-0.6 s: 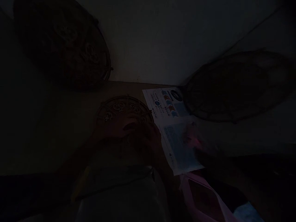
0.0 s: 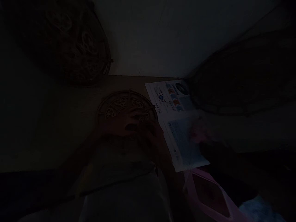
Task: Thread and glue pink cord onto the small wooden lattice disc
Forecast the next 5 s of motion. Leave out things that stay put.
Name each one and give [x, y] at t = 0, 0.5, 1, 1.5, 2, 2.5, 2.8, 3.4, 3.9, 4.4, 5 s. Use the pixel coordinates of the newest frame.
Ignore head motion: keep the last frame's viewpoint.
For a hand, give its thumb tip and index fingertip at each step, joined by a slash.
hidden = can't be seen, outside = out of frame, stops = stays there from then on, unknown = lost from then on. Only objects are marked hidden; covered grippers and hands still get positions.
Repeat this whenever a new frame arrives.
left hand: [137, 133]/[142, 127] [138, 128]/[143, 125] [137, 130]/[142, 126] [134, 140]/[141, 132] [134, 139]/[141, 134] [134, 138]/[141, 134] [134, 138]/[133, 137] stops
right hand: [139, 135]/[136, 126] [141, 132]/[143, 116] [137, 136]/[135, 126] [138, 136]/[135, 129] [138, 136]/[138, 130] [141, 136]/[138, 129] [143, 135]/[139, 134] stops

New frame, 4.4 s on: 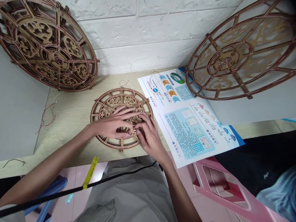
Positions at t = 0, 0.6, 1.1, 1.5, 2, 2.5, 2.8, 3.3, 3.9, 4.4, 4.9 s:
left hand: [128, 134]/[128, 135] [129, 135]/[129, 134] [129, 134]/[128, 134] [133, 132]/[131, 131] [135, 132]/[129, 131] [137, 130]/[130, 131] [138, 128]/[134, 128] [138, 130]/[136, 127] [135, 128]/[137, 127] [138, 127]/[137, 127] [137, 128]/[138, 126]
right hand: [138, 130]/[135, 129] [137, 130]/[134, 129] [138, 130]/[135, 129] [141, 134]/[140, 130] [140, 139]/[139, 129] [138, 140]/[139, 125] [139, 141]/[139, 127] [138, 141]/[139, 129] stops

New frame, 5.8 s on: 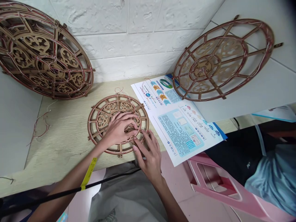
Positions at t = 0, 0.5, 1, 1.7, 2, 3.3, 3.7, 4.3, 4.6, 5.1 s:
left hand: [137, 131]/[135, 130] [134, 133]/[135, 131] [134, 133]/[136, 132] [135, 133]/[136, 132] [136, 134]/[136, 133] [133, 136]/[136, 134] [133, 136]/[136, 134] [134, 135]/[136, 134] [136, 137]/[136, 133] [132, 136]/[135, 133]
right hand: [136, 147]/[134, 138] [135, 147]/[134, 139] [135, 147]/[135, 139] [134, 147]/[136, 138] [135, 147]/[135, 137] [132, 153]/[134, 141] [128, 153]/[132, 140] [124, 158]/[130, 141] [128, 157]/[131, 141] [132, 156]/[132, 141]

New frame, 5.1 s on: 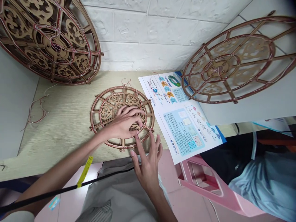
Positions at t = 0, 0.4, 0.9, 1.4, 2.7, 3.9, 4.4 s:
right hand: [134, 151]/[136, 136] [135, 151]/[138, 137] [134, 151]/[137, 137] [135, 150]/[136, 137] [148, 148]/[140, 137] [134, 154]/[137, 137] [136, 153]/[137, 137]

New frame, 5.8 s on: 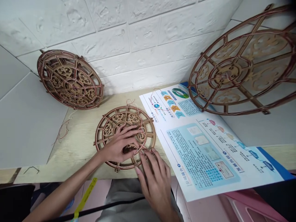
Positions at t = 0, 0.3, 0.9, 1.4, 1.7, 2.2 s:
thin pink cord: [139, 150] [138, 150] [138, 150] [139, 149] [139, 150] [135, 154]
left hand: [135, 150]/[137, 150] [135, 152]/[136, 149] [136, 150]/[137, 148] [133, 146]/[138, 149] [132, 145]/[138, 146] [135, 154]/[136, 150]
right hand: [139, 167]/[140, 154] [139, 164]/[138, 154] [138, 163]/[137, 151] [141, 163]/[139, 151] [140, 164]/[138, 153] [136, 171]/[132, 159]

